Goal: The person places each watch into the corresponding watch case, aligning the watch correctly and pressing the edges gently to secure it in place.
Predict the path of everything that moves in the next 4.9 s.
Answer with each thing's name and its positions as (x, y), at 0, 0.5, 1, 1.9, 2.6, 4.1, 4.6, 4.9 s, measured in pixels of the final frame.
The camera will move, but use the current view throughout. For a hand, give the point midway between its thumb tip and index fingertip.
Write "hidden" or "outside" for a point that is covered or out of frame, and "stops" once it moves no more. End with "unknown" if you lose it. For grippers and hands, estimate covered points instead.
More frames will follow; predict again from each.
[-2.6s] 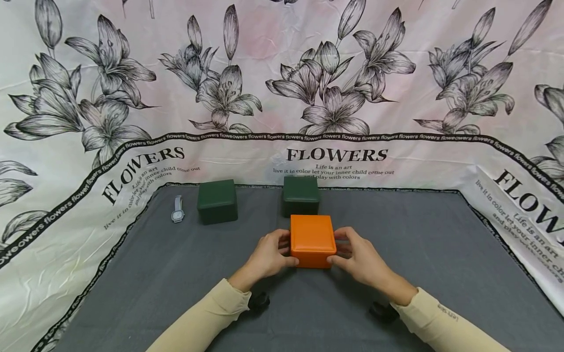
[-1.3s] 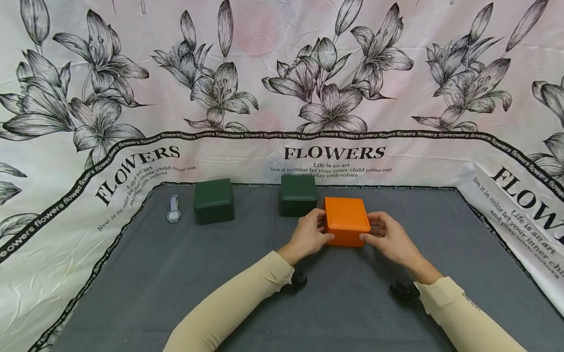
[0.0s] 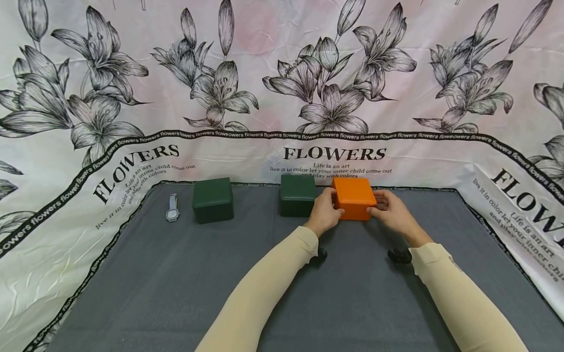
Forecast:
dark green watch case: (212, 200) (212, 200) (212, 200) (212, 200) (211, 200) (222, 216) (240, 230) (253, 235)
left hand: (344, 200) (342, 213) (313, 225) (233, 212) (201, 202) (212, 224) (229, 240) (241, 245)
right hand: (372, 199) (377, 209) (340, 219) (258, 211) (235, 202) (243, 219) (262, 237) (274, 244)

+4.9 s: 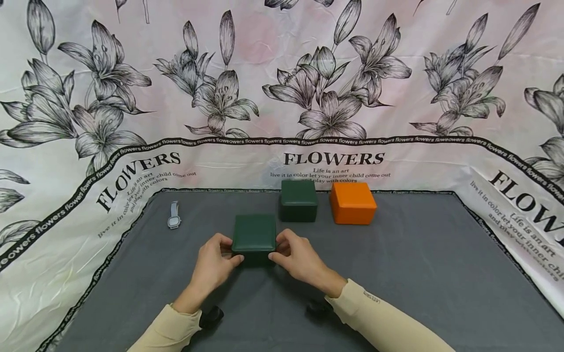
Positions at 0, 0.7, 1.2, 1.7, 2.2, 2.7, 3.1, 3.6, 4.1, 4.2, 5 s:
dark green watch case: (255, 240) (288, 246) (306, 250) (307, 249) (307, 247) stops
left hand: (243, 250) (276, 256) (293, 260) stops
right hand: (277, 248) (311, 257) (329, 261) (325, 256) (322, 252) (322, 253) (322, 246) (322, 228) (323, 228) (323, 227) (324, 218)

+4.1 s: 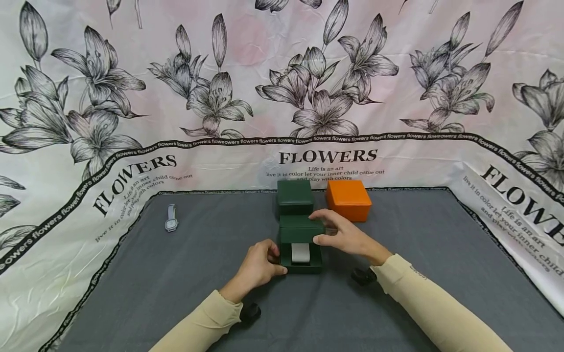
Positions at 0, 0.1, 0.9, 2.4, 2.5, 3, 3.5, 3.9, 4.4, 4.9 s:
dark green watch case: (300, 244) (300, 244) (300, 241) (299, 235) stops
left hand: (288, 262) (287, 262) (289, 261) (289, 263) (289, 262) (289, 264) (280, 258) (254, 242) (222, 226) (194, 220)
right hand: (316, 225) (316, 225) (317, 216) (318, 196) (318, 196) (318, 197) (330, 214) (321, 235) (307, 242) (305, 247)

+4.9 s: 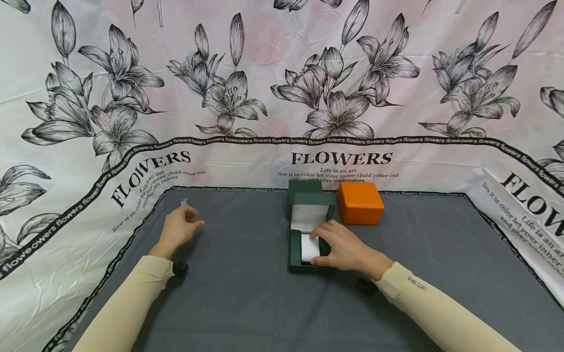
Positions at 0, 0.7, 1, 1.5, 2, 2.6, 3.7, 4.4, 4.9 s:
gray-blue wristwatch: (184, 204) (182, 221) (183, 220) (181, 218) (185, 217) (201, 214) (263, 248) (286, 249) (289, 249)
left hand: (206, 217) (189, 215) (190, 215) (190, 217) (192, 218) (208, 213) (275, 243) (294, 250) (297, 251)

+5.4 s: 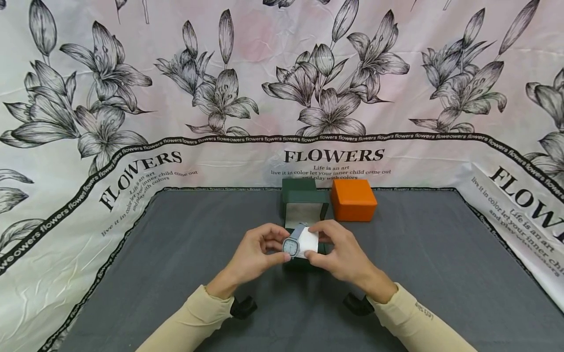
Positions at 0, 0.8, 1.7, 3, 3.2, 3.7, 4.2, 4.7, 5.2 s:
gray-blue wristwatch: (291, 246) (297, 237) (305, 246) (307, 248) (309, 248) (310, 250) (307, 250) (305, 245) (301, 241)
left hand: (295, 245) (305, 238) (309, 239) (310, 239) (311, 239) (313, 246) (315, 250) (312, 245) (310, 241)
right hand: (311, 242) (316, 236) (322, 236) (320, 238) (316, 238) (315, 241) (315, 241) (314, 242) (311, 247)

